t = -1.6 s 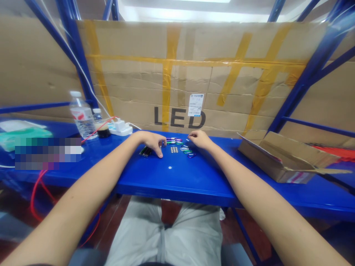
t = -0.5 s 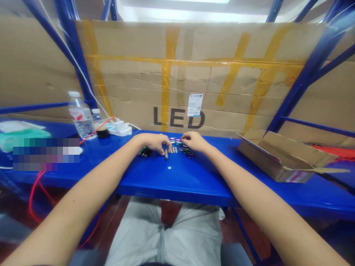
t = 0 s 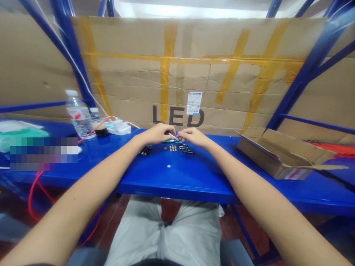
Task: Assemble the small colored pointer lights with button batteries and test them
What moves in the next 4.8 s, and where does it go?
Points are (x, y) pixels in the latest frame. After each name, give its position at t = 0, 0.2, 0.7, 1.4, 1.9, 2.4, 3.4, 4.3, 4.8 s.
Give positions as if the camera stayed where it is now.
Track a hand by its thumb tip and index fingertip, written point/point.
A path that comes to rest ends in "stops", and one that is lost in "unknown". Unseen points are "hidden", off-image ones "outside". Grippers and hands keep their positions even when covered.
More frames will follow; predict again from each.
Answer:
pink metallic pointer light tube: (174, 137) (175, 138) (181, 134) (181, 134) (181, 134) (181, 134) (180, 136) stops
left hand: (175, 138)/(175, 137) (176, 138)/(178, 133) (166, 143)/(177, 146) (169, 144)/(176, 147) (169, 145)/(173, 148) (166, 145)/(167, 146) (163, 146)/(164, 147) (178, 136)/(181, 136) (180, 139)/(183, 139)
right hand: (178, 134)/(177, 140) (178, 142)/(175, 143) (184, 138)/(184, 139) (183, 138)/(184, 139) (183, 138)/(184, 139) (182, 139)/(183, 139) (181, 140)/(179, 137) (184, 141)/(178, 140) (183, 142)/(180, 142)

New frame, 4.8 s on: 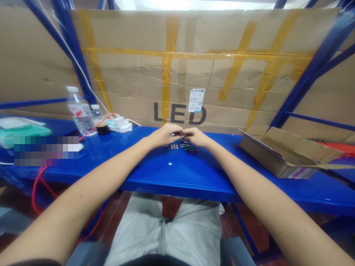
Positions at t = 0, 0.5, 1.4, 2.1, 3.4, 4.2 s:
pink metallic pointer light tube: (183, 135) (183, 135) (185, 131) (185, 131) (186, 127) (185, 128)
left hand: (182, 136)/(184, 137) (181, 137)/(184, 137) (180, 133)/(182, 132) (184, 133)/(185, 133) (181, 130)/(183, 130) (181, 129)/(183, 129)
right hand: (184, 139)/(181, 140) (184, 138)/(181, 138) (186, 130)/(187, 129) (188, 134)/(186, 130) (188, 127)/(188, 127) (188, 129)/(188, 128)

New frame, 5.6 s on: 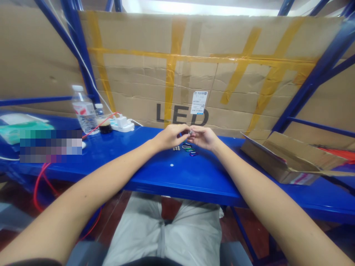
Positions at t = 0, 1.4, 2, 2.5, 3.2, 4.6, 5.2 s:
left hand: (188, 136)/(192, 133) (186, 134)/(187, 132) (186, 133)/(186, 133) (186, 132)/(185, 133) (186, 131)/(187, 130) stops
right hand: (192, 131)/(192, 130) (190, 124)/(195, 127) (190, 121)/(195, 127) (190, 122)/(195, 128) (191, 122)/(194, 126) (190, 121)/(193, 127) (191, 118)/(196, 126)

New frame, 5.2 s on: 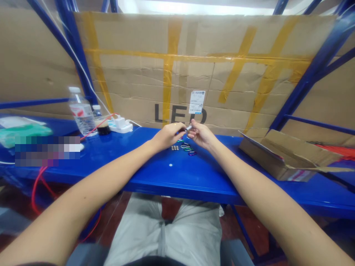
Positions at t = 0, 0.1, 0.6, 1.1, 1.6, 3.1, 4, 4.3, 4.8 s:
right hand: (189, 118)/(194, 125) (189, 118)/(194, 126) (189, 118)/(194, 126) (188, 119)/(192, 127) (188, 120)/(190, 126) (186, 132)/(189, 131) (189, 133)/(184, 128) (189, 132)/(181, 133) (189, 132)/(181, 133)

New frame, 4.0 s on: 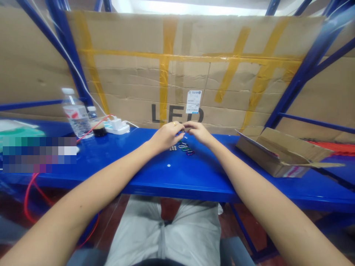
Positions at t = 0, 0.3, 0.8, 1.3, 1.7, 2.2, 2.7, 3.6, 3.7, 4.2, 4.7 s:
pink metallic pointer light tube: (185, 129) (185, 130) hidden hidden hidden hidden hidden (181, 139) stops
left hand: (183, 133)/(185, 131) (183, 132)/(187, 129) (183, 132)/(187, 129) (183, 131)/(185, 131) (182, 132)/(186, 130) (183, 132)/(185, 132) (183, 132)/(185, 131) (166, 143)/(166, 147) (164, 143)/(166, 146) (164, 145)/(165, 145) (176, 137)/(178, 137)
right hand: (187, 133)/(182, 128) (187, 132)/(179, 133) (186, 132)/(178, 133) (183, 135)/(178, 135) (183, 136)/(177, 135) (184, 135)/(177, 134) (183, 134)/(177, 134) (181, 141)/(175, 141) stops

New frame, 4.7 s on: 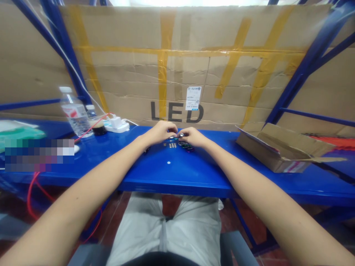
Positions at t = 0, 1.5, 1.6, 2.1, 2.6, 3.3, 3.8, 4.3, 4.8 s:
pink metallic pointer light tube: (180, 135) (180, 136) (180, 136) (180, 133) (179, 133) (164, 118) (177, 124) (179, 128) (180, 131)
small metal end cap: (165, 145) (165, 145) (165, 145) hidden hidden (164, 145) (181, 124) (182, 128) (183, 131)
left hand: (175, 135)/(177, 134) (168, 141)/(169, 142) (167, 141)/(168, 142) (182, 135)/(182, 136) (179, 135)/(181, 134) (165, 114)/(166, 110) (176, 127)/(177, 126) (179, 127)/(178, 130) (179, 132)/(178, 134)
right hand: (179, 139)/(176, 138) (179, 140)/(176, 138) (179, 140)/(176, 138) (177, 139)/(178, 140) (177, 140)/(176, 135) (167, 144)/(165, 148) (182, 123)/(181, 125) (182, 127)/(180, 127) (183, 132)/(185, 137)

